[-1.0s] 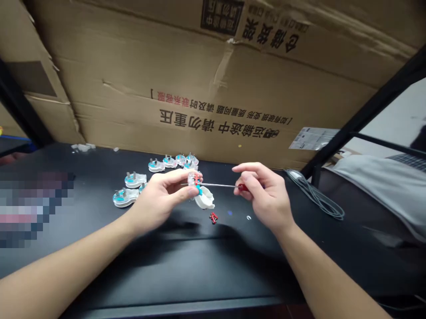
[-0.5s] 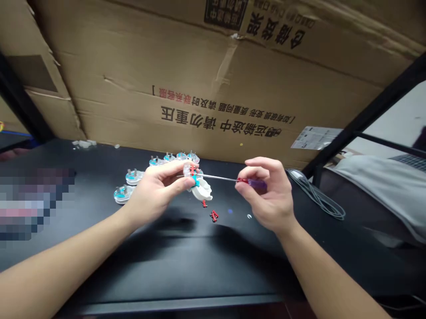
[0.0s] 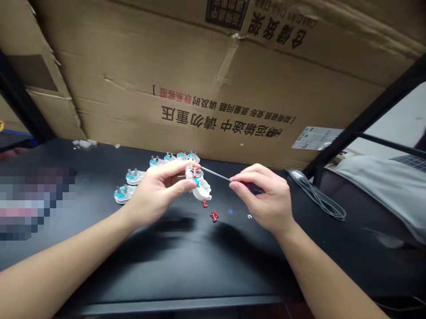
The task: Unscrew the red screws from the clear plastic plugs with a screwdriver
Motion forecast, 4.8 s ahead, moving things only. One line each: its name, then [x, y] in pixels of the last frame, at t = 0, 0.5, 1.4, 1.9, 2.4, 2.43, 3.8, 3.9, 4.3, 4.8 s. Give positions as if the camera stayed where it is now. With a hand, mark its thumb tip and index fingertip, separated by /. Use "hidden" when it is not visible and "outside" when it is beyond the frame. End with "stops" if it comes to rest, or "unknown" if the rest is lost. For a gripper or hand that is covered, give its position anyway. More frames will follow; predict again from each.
screwdriver with red and purple handle: [231, 180] [232, 181] [240, 182] [236, 179] [238, 184] [238, 185] [222, 188] [222, 188] [218, 187] [216, 186]
clear plastic plug with teal insert: [198, 182] [200, 184] [200, 189] [199, 185] [200, 185] [200, 186] [163, 181] [163, 180] [154, 180] [142, 179]
red cord clamp with screws: [195, 171] [197, 176] [200, 179] [197, 173] [201, 178] [202, 180] [208, 207] stops
left hand: [198, 182]/[200, 170] [201, 184]/[204, 173] [202, 186]/[206, 181] [198, 181]/[201, 170] [202, 189]/[208, 174] [203, 191]/[209, 175] [166, 183]/[173, 173] [170, 183]/[175, 170] [180, 184]/[188, 171] [182, 187]/[194, 172]
right hand: [231, 182]/[230, 185] [234, 181]/[231, 185] [245, 174]/[248, 162] [236, 182]/[240, 167] [221, 187]/[219, 191] [219, 187]/[217, 192] [218, 189]/[213, 189] [219, 190]/[213, 189] [218, 188]/[212, 187] [216, 187]/[210, 185]

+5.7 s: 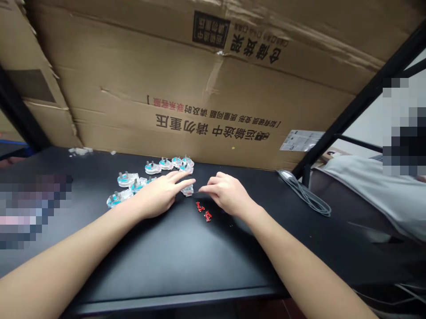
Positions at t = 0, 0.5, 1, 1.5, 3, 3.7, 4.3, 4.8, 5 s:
screwdriver with red and purple handle: [208, 192] [208, 192] [216, 189] [223, 186] [224, 190] [227, 181] [222, 181] stops
clear plastic plug with teal insert: [187, 189] [176, 194] [184, 182] [192, 192] [191, 195] [194, 191] [189, 185] stops
left hand: [172, 192]/[194, 182] [175, 196]/[178, 192] [187, 186]/[188, 181] [194, 186]/[197, 178] [195, 192]/[194, 195] [194, 188]/[196, 184] [191, 184]/[193, 174] stops
right hand: [207, 190]/[199, 192] [208, 192]/[201, 192] [214, 186]/[213, 193] [218, 185]/[220, 194] [216, 187]/[224, 200] [230, 181]/[237, 172] [224, 183]/[228, 173] [228, 180]/[227, 172] [224, 184]/[226, 177]

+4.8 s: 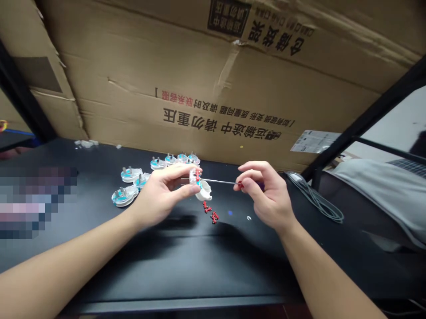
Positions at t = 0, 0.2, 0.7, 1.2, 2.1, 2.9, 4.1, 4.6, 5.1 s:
screwdriver with red and purple handle: [234, 183] [235, 180] [232, 180] [233, 181] [244, 183] [237, 180] [219, 193] [224, 192] [230, 180]
clear plastic plug with teal insert: [200, 184] [199, 184] [200, 182] [202, 187] [206, 196] [201, 186] [168, 187] [148, 170] [148, 170]
red cord clamp with screws: [198, 175] [196, 175] [196, 174] [199, 179] [202, 182] [197, 175] [207, 220] stops
left hand: [202, 186]/[203, 173] [201, 187]/[202, 173] [200, 186]/[202, 172] [202, 191]/[205, 184] [204, 191]/[207, 188] [199, 185]/[203, 173] [173, 190]/[172, 188] [197, 170]/[200, 165] [197, 180]/[198, 173]
right hand: [240, 180]/[239, 172] [235, 184]/[238, 177] [234, 183]/[228, 182] [233, 183]/[228, 184] [250, 178]/[259, 161] [243, 183]/[247, 170] [219, 198]/[216, 205] [224, 193]/[221, 199] [229, 182]/[226, 192]

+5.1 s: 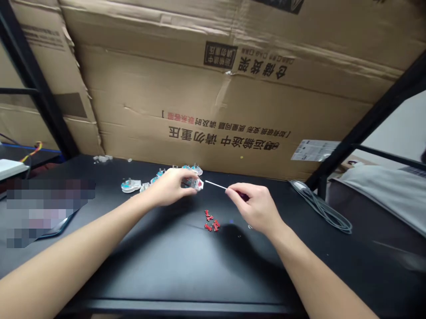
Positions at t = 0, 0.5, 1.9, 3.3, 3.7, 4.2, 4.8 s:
screwdriver with red and purple handle: [229, 190] [232, 198] [235, 196] [233, 194] stops
clear plastic plug with teal insert: [194, 183] [198, 200] [200, 200] [196, 191] [197, 193] [200, 195] [199, 203]
left hand: [199, 189]/[200, 183] [200, 193]/[202, 189] [203, 199]/[204, 194] [197, 194]/[199, 184] [197, 196]/[200, 185] [199, 199]/[203, 188] [201, 195]/[201, 203]
right hand: [228, 191]/[226, 200] [230, 197]/[229, 206] [236, 189]/[233, 189] [238, 197]/[247, 181] [239, 190]/[233, 193] [236, 192]/[229, 195] [237, 196]/[233, 194]

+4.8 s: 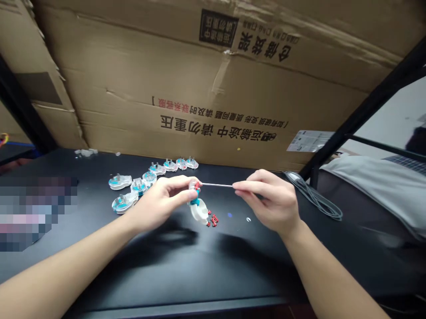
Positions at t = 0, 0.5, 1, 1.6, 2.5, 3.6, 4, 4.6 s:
screwdriver with red and purple handle: [236, 186] [235, 185] [234, 183] [233, 183] [218, 196] [232, 191] [231, 193] [229, 197]
clear plastic plug with teal insert: [198, 200] [196, 190] [195, 189] [195, 189] [161, 205] [161, 205] hidden hidden
clear plastic plug with teal insert: [157, 169] [157, 169] [157, 169] [157, 169] [154, 178] [195, 185] [201, 192] [195, 195]
red cord clamp with screws: [197, 186] [195, 183] [194, 182] [196, 185] [208, 231] stops
left hand: [199, 191]/[200, 199] [195, 193]/[200, 181] [195, 192]/[199, 185] [197, 196]/[201, 187] [168, 192]/[167, 182] [198, 188]/[197, 177] [204, 193]/[203, 183] [202, 193]/[203, 188]
right hand: [238, 190]/[234, 188] [241, 183]/[242, 169] [242, 186]/[248, 175] [234, 190]/[233, 178] [219, 196]/[216, 204] [229, 189]/[232, 201] [229, 192]/[232, 204] [225, 193]/[229, 210]

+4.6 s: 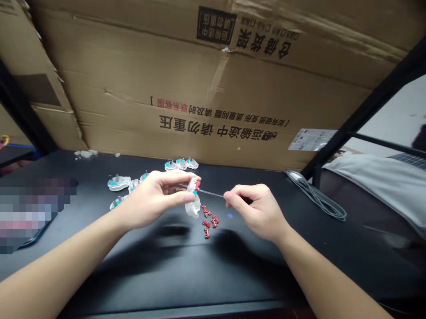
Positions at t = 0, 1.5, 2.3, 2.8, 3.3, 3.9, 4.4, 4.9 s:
screwdriver with red and purple handle: [228, 198] [228, 198] [236, 192] [237, 188] [234, 188] [231, 186] stops
clear plastic plug with teal insert: [193, 197] [190, 198] [196, 197] [194, 195] [193, 190] stops
left hand: [200, 195]/[201, 189] [198, 196]/[193, 203] [199, 195]/[196, 196] [200, 195]/[199, 194] [196, 190]/[197, 181] stops
right hand: [224, 194]/[229, 211] [226, 195]/[230, 211] [237, 188]/[248, 181] [241, 186]/[256, 175] [247, 186]/[247, 175] [241, 189]/[247, 177] [233, 190]/[224, 185] [236, 189]/[228, 187]

